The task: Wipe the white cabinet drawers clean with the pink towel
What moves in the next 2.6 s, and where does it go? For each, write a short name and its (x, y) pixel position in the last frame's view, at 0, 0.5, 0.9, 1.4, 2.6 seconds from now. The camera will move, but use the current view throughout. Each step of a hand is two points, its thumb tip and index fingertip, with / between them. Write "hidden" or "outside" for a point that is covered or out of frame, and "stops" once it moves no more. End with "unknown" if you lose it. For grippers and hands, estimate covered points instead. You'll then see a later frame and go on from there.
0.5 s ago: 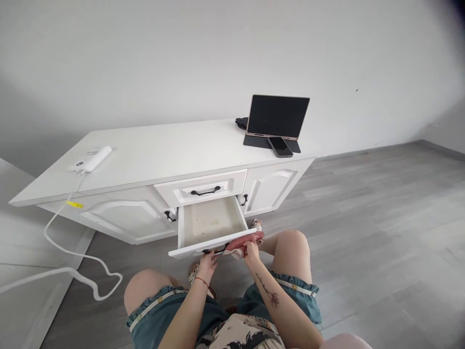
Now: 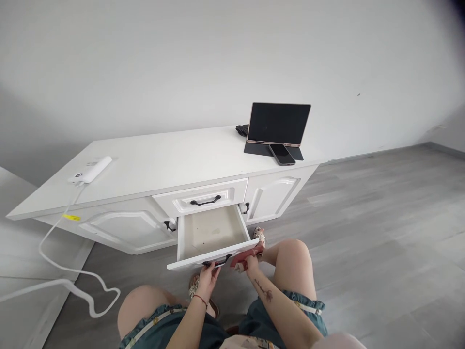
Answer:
pink towel: (249, 249) (252, 241) (270, 235) (259, 235) (273, 262)
white drawer with black handle: (215, 257) (212, 238) (210, 223) (209, 214) (210, 223)
left hand: (214, 261)/(210, 260) (211, 244)/(208, 243) (209, 230)/(206, 229) (208, 219)/(205, 217) unknown

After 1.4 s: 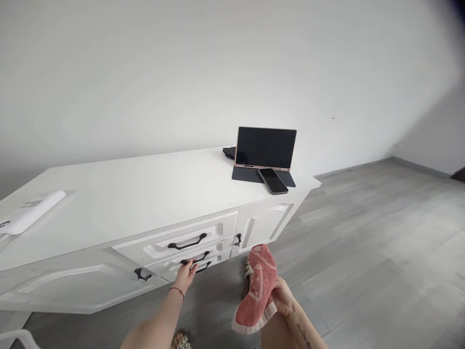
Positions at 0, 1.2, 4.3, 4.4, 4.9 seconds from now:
pink towel: (256, 289) outside hidden hidden (251, 303)
white drawer with black handle: (185, 238) (185, 238) (189, 254) (189, 254) (189, 266)
white drawer with black handle: (193, 257) (191, 286) (191, 286) (191, 286) hidden
right hand: (265, 286)/(264, 283) outside/(296, 344) unknown

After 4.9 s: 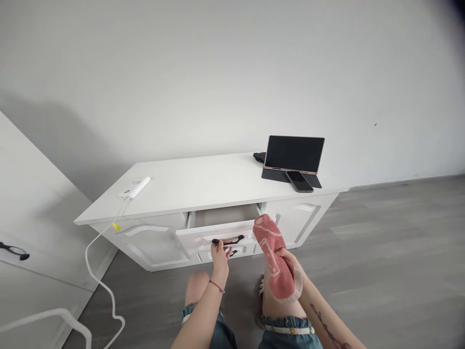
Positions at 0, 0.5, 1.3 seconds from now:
pink towel: (277, 258) (267, 247) (251, 230)
white drawer with black handle: (226, 238) (225, 244) (228, 264)
left hand: (222, 238)/(221, 243) (223, 245)/(220, 252) (227, 266)/(223, 269)

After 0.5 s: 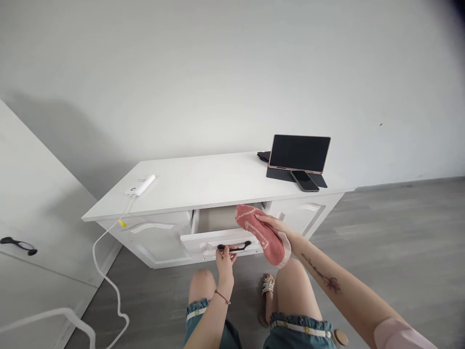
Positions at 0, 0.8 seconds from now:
pink towel: (274, 245) (258, 228)
white drawer with black handle: (231, 242) (235, 261)
left hand: (228, 243)/(225, 250) (233, 263)/(229, 267)

